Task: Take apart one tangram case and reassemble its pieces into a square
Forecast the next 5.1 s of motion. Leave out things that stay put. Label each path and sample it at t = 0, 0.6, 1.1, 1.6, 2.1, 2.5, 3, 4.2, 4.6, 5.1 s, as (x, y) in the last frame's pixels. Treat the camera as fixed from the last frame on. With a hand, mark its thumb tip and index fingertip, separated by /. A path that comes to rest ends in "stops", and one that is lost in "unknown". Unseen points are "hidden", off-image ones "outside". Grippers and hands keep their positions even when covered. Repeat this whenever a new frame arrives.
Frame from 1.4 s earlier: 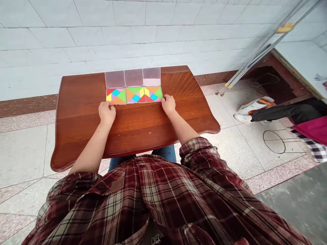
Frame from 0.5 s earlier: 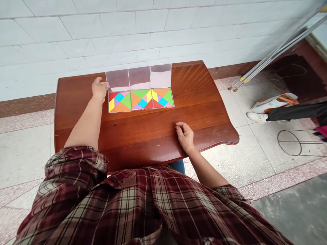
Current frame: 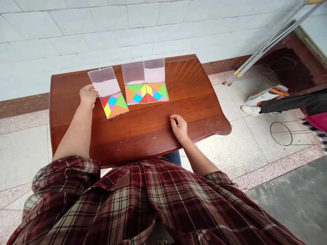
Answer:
clear plastic tangram case: (110, 95) (125, 121) (131, 123) (132, 124) (133, 125) (133, 126) (131, 124) stops
blue square tangram piece: (112, 101) (127, 128) (134, 129) (133, 130) (133, 132) (138, 127) (159, 124) stops
small purple triangle: (111, 108) (127, 136) (133, 137) (132, 139) (132, 139) (132, 139) (132, 139) (128, 136) (127, 136) (158, 119)
yellow parallelogram: (107, 110) (124, 141) (128, 142) (126, 145) stops
large green triangle: (122, 102) (139, 133) (143, 138) (142, 140) (139, 143) (137, 146) stops
large orange triangle: (117, 111) (134, 143) (139, 149) (130, 157) stops
small pink triangle: (116, 96) (131, 123) (137, 126) hidden hidden hidden (135, 129) stops
medium red triangle: (104, 101) (119, 131) (125, 132) stops
left hand: (97, 94)/(99, 88) (112, 120)/(110, 114) (118, 121)/(119, 117) (120, 122)/(121, 118) (120, 123)/(122, 119) (121, 123)/(121, 118) (119, 122)/(119, 117) stops
right hand: (172, 120)/(170, 118) (171, 118)/(169, 116) (161, 121)/(158, 119) (136, 134)/(133, 126) (135, 134)/(134, 127) (139, 128)/(142, 128) (144, 129)/(141, 124) (126, 139)/(127, 133) (127, 138)/(125, 134) (156, 121)/(158, 120)

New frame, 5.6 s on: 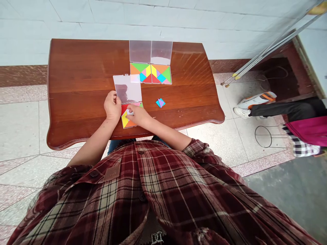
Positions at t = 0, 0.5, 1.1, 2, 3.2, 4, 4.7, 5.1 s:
yellow parallelogram: (125, 120) (125, 120) (127, 116) (169, 103) stops
large green triangle: (142, 106) (142, 106) (142, 106) (142, 106) (142, 119) (182, 103) (176, 105) (176, 105)
right hand: (129, 116)/(127, 110) (126, 113)/(125, 109) (129, 110)/(128, 106) (147, 114)/(140, 109) (139, 117)/(134, 116) (185, 102)/(187, 102) (133, 125)/(133, 115) (133, 120)/(135, 120)

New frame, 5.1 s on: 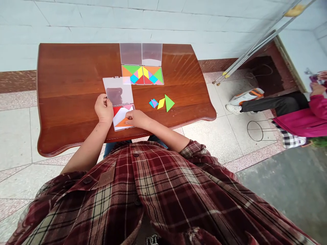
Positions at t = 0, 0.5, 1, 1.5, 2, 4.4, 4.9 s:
large orange triangle: (124, 122) (172, 103) stops
small pink triangle: (128, 107) (128, 107) (127, 107) (128, 100) (162, 103) stops
medium red triangle: (116, 110) (116, 110) (116, 110) (116, 110) (116, 110) (120, 113) (131, 118)
right hand: (127, 122)/(130, 122) (174, 103)/(176, 101) (128, 110)/(128, 104) (132, 100)/(132, 102) (164, 101)/(162, 102) (120, 116)/(120, 109) (132, 117)/(129, 119)

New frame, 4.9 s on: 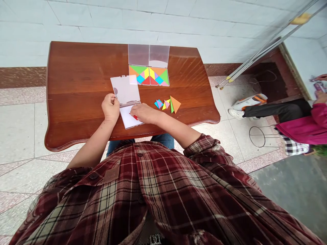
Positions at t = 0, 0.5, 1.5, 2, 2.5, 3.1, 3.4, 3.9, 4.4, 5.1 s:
large orange triangle: (176, 104) (176, 104) (176, 104) (176, 104) (176, 104) (176, 104) (176, 104) (176, 104) (175, 102) (167, 103)
medium red triangle: (135, 117) (134, 118) (139, 122) (142, 120) stops
left hand: (117, 98)/(117, 98) (115, 100)/(115, 98) (114, 100)/(114, 97) (115, 98)/(114, 97) (116, 97)/(114, 98) (115, 98)/(115, 97) (115, 100)/(116, 98) (117, 130)/(115, 123) (115, 131)/(111, 121) (115, 133)/(112, 124)
right hand: (136, 116)/(133, 118) (137, 121)/(134, 117) (142, 120)/(138, 123) (146, 115)/(140, 116) (144, 116)/(140, 119) (145, 117)/(138, 117) (146, 117)/(138, 116) (158, 122)/(152, 121) (172, 105)/(178, 99) (169, 103)/(172, 105)

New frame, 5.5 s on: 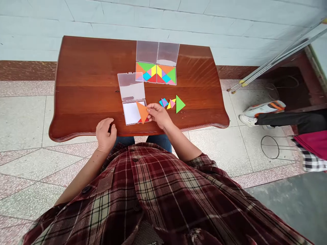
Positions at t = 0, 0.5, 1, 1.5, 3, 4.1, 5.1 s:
large green triangle: (180, 104) (180, 104) (180, 104) (180, 104) (180, 104) (184, 109) (137, 99)
large orange triangle: (143, 112) (148, 109) (137, 110) (127, 112) stops
left hand: (114, 125)/(114, 120) (116, 115)/(118, 112) (120, 115)/(122, 110) (122, 116)/(123, 111) (123, 114)/(121, 110) (123, 115)/(122, 112) (123, 115)/(123, 112)
right hand: (143, 108)/(147, 109) (148, 107)/(152, 108) (138, 110)/(141, 108) (131, 111)/(130, 109) (142, 106)/(139, 102) (182, 111)/(187, 107) (144, 102)/(141, 102)

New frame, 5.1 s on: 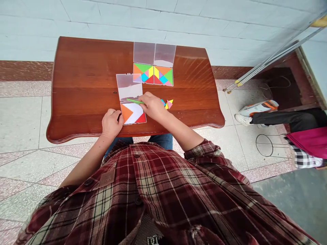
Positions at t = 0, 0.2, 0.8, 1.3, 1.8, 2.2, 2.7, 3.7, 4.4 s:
large green triangle: (134, 101) (128, 104) (129, 106) (131, 106) stops
small pink triangle: (170, 104) (170, 104) (170, 104) (170, 104) (170, 104) (170, 104) (170, 104) (180, 101) hidden
left hand: (121, 116)/(121, 113) (122, 116)/(122, 114) (121, 117)/(122, 114) (130, 120)/(122, 114) (129, 118)/(121, 113) (128, 118)/(121, 112) (125, 116)/(119, 110) (120, 115)/(119, 112) (119, 115)/(119, 114)
right hand: (141, 104)/(138, 103) (135, 105)/(132, 105) (133, 110)/(133, 108) (138, 112)/(135, 108) (136, 109)/(134, 108) (137, 108)/(134, 106) (178, 99)/(175, 96) (179, 101)/(180, 102) (172, 109)/(165, 103)

